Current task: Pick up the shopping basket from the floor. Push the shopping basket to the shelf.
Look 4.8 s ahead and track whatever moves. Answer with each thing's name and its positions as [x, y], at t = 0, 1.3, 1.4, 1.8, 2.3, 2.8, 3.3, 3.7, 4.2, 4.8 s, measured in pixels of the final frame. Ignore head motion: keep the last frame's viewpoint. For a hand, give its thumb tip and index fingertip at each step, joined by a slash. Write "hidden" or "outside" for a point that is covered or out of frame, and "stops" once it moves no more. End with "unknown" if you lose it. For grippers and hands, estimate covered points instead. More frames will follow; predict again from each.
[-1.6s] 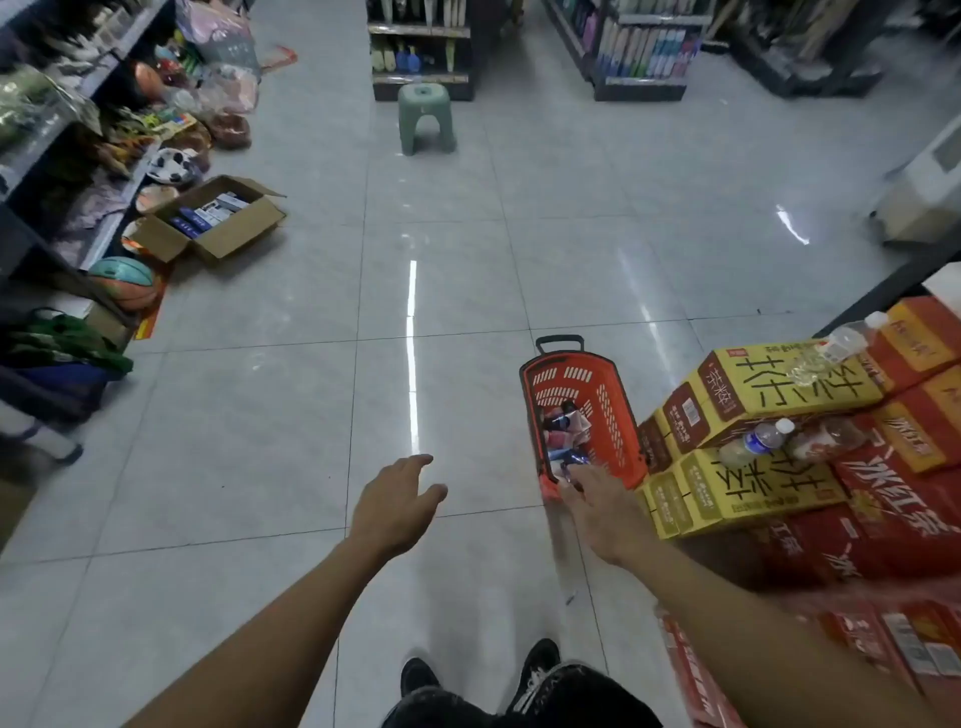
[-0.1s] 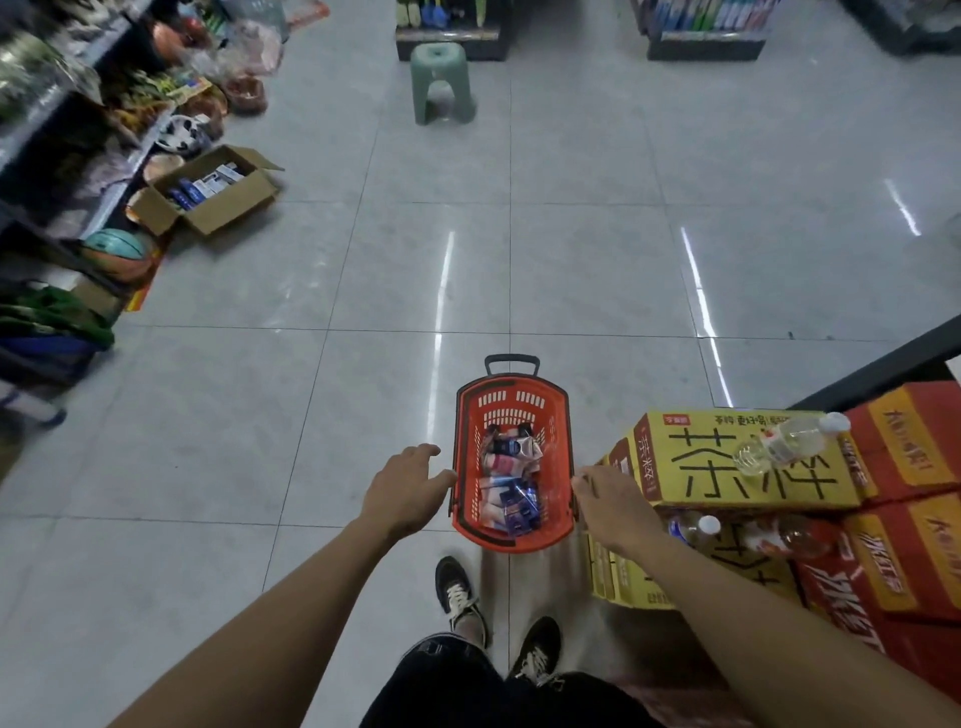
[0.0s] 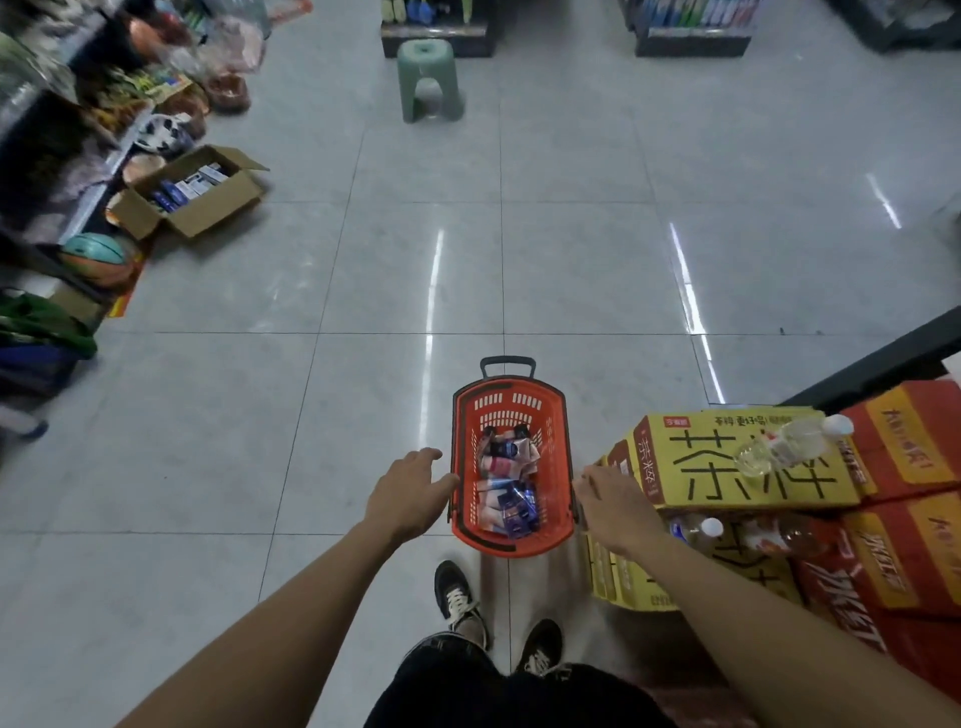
red shopping basket: [510, 465] [511, 444] [512, 446] [511, 447] [508, 440] [495, 424] [467, 396] [494, 317] [549, 202] [535, 116]
left hand: [461, 469]/[439, 452] [473, 459]/[445, 450] [473, 460]/[452, 455] [468, 450]/[457, 449] [453, 415]/[436, 418] [414, 383]/[390, 388] [380, 350]/[355, 358] [421, 275]/[396, 280] [478, 164]/[456, 178] [478, 77]/[460, 89]
right hand: [577, 474]/[580, 497] [554, 455]/[569, 451] [555, 458]/[567, 455] [556, 457]/[564, 455] [565, 437]/[580, 432] [573, 390]/[596, 388] [543, 358]/[578, 360] [564, 285]/[594, 288] [611, 177]/[635, 180] [588, 96]/[609, 103]

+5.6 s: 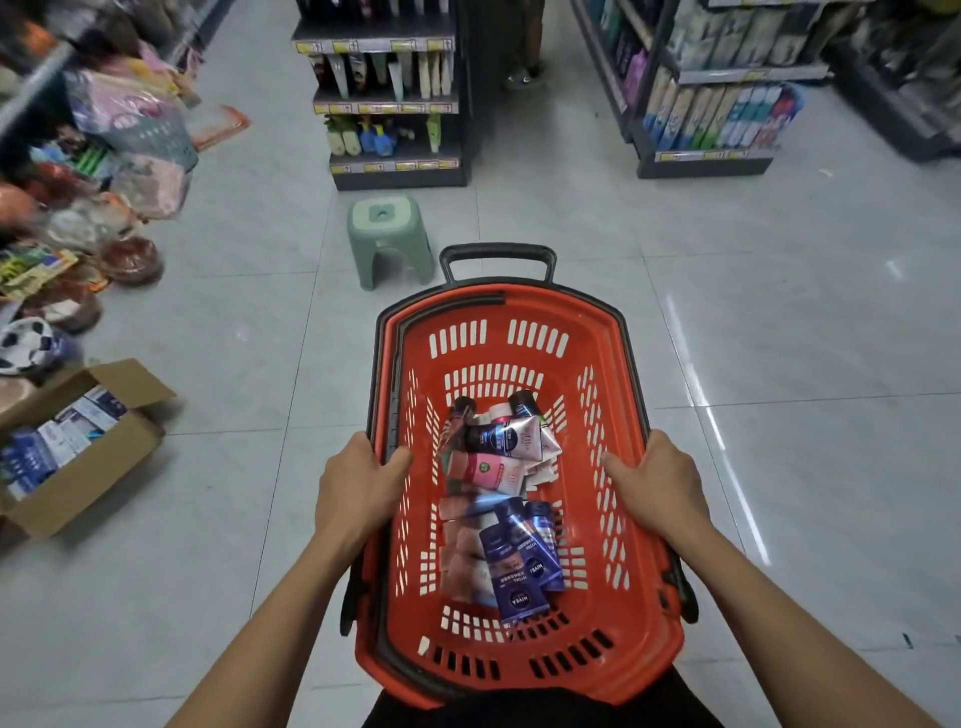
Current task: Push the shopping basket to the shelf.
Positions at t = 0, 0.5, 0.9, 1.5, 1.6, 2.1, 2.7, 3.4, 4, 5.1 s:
red shopping basket: [512, 492] [555, 321] [537, 252] [488, 156] [489, 148] [524, 93] [539, 55] [458, 16] [412, 6] [396, 62]
left hand: [411, 439]/[383, 450] [473, 273]/[446, 288] [467, 210]/[444, 224] [426, 114]/[413, 129] [429, 107]/[417, 121] [470, 57]/[458, 71] [488, 24]/[478, 35] [409, 4]/[402, 14] outside/[360, 13] [380, 64]/[382, 80]
right hand: [604, 449]/[635, 450] [628, 287]/[652, 292] [601, 222]/[624, 227] [543, 132]/[566, 138] [543, 127]/[565, 132] [567, 74]/[583, 80] [579, 40]/[592, 45] outside outside [390, 43]/[394, 47]

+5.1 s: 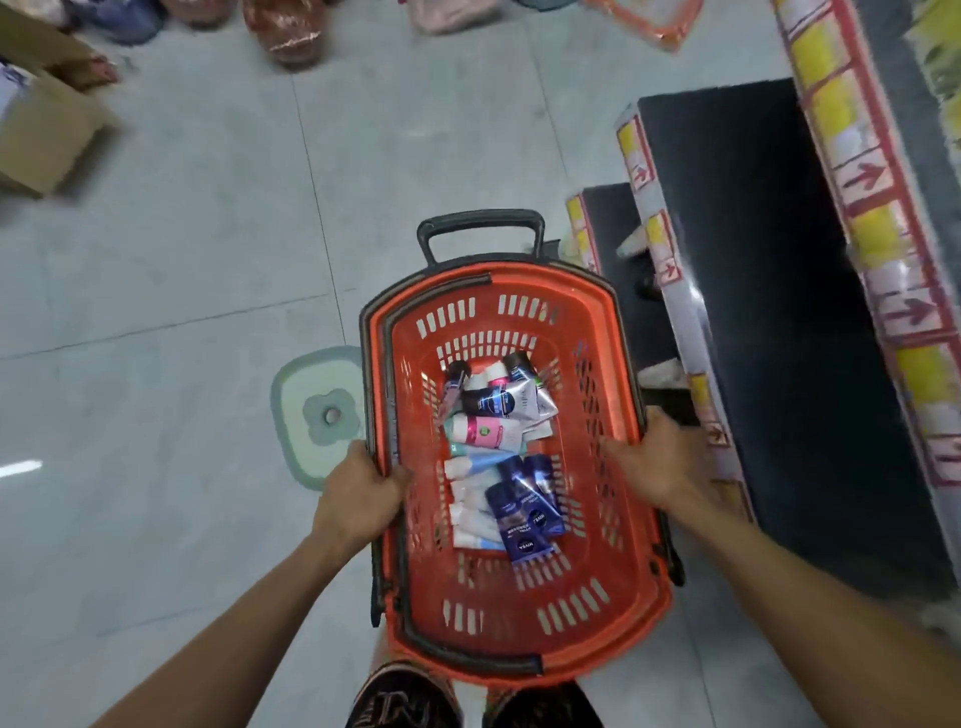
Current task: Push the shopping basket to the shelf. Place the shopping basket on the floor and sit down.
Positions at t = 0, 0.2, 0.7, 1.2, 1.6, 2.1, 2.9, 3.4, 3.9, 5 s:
red shopping basket: [512, 468] [506, 434] [506, 391] [510, 382] [510, 399] stops
left hand: [417, 455]/[406, 453] [440, 450]/[434, 445] [453, 420]/[450, 412] [461, 413]/[450, 402] [454, 420]/[437, 412] [451, 420]/[437, 419] [216, 513]/[245, 455] [268, 487]/[303, 440] [522, 381]/[504, 372] [570, 293]/[564, 299]
right hand: [591, 429]/[618, 426] [573, 417]/[593, 413] [565, 391]/[586, 387] [558, 393]/[588, 376] [545, 402]/[573, 390] [522, 431]/[536, 443] [398, 551]/[422, 547] [405, 563]/[425, 562] [579, 522]/[575, 548] [553, 456]/[532, 467]

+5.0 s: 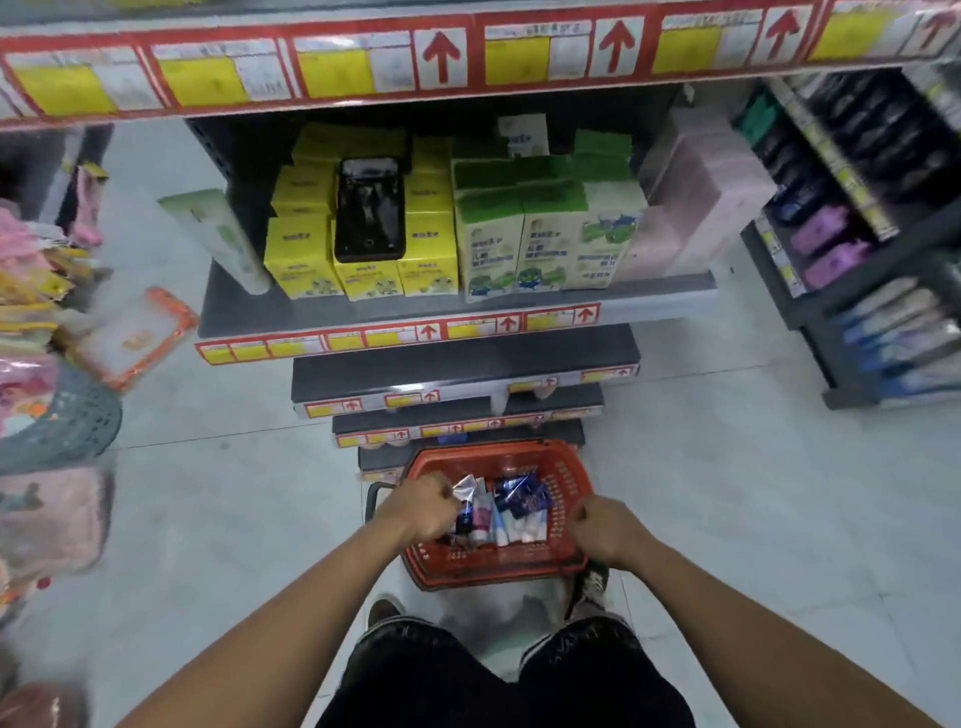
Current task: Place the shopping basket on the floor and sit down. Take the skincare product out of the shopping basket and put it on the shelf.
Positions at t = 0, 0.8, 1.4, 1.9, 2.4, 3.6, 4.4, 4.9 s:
blue Nivea Men tube: [524, 498] [524, 498] [524, 498] [524, 498] [524, 498] [507, 482] [500, 488] [493, 476]
left hand: [460, 498]/[458, 497] [455, 507]/[448, 504] [446, 529]/[452, 520] [454, 529]/[453, 523] [452, 505]/[449, 484] [462, 504]/[448, 494] [466, 508]/[445, 490] [461, 498]/[441, 480]
right hand: [571, 520]/[576, 535] [526, 506]/[530, 509] [526, 520]/[533, 533] [520, 518]/[526, 528] [522, 503]/[526, 508] [500, 498]/[513, 495] [489, 508]/[503, 488] [480, 498]/[492, 479]

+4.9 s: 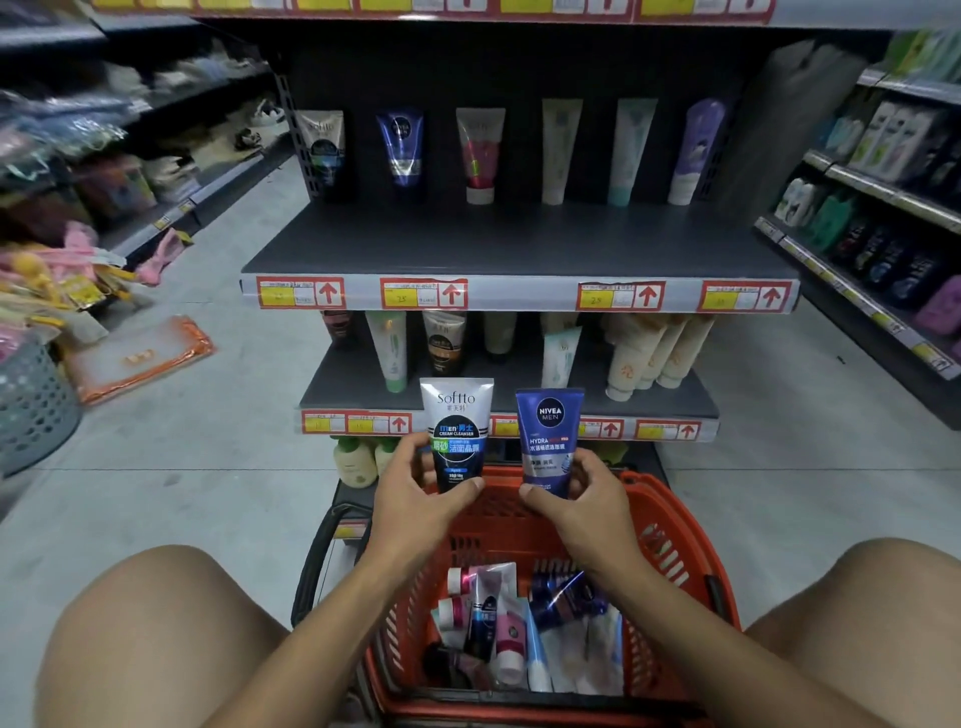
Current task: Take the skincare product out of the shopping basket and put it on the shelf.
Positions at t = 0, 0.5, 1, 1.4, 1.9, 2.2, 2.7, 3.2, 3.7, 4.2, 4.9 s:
silver and black Softto tube with green label: [456, 434] [409, 328] [358, 180] [362, 199] [316, 180] [314, 161] [319, 156] [320, 156] [321, 159] [313, 150] [313, 150]
blue Nivea Men tube: [548, 440] [505, 329] [469, 180] [449, 194] [413, 178] [401, 162] [402, 159] [400, 159] stops
left hand: [483, 480]/[449, 439] [442, 377]/[410, 341] [389, 232]/[351, 189] [392, 247]/[349, 211] [349, 227]/[307, 215] [343, 208]/[308, 202] [343, 192]/[321, 197] [342, 193]/[316, 194] [344, 200]/[300, 189] [310, 221]/[306, 217] [416, 267]/[420, 245]
right hand: [519, 491]/[543, 460] [473, 380]/[510, 333] [437, 234]/[478, 191] [422, 247]/[464, 208] [394, 233]/[423, 215] [384, 213]/[408, 197] [383, 207]/[412, 198] [383, 209]/[409, 199] [382, 215]/[414, 200] [413, 234]/[426, 221] [509, 255]/[512, 241]

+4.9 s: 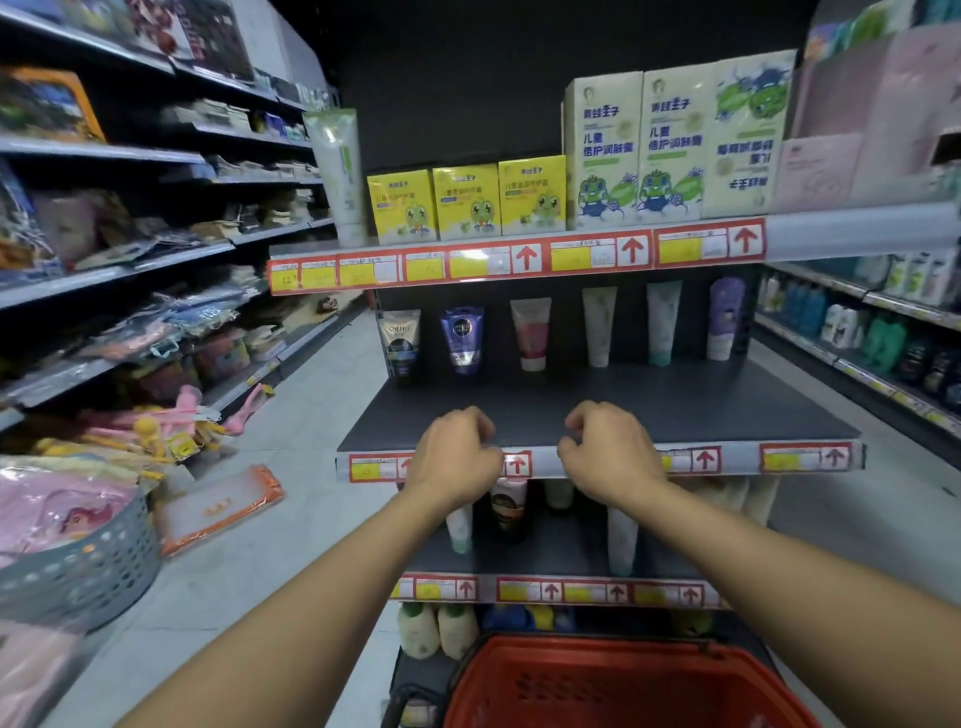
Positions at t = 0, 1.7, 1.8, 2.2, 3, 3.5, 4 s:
silver and black Softto tube with blue label: hidden outside outside outside outside outside [585, 692]
blue Nivea Men tube: hidden outside outside outside outside outside [694, 720]

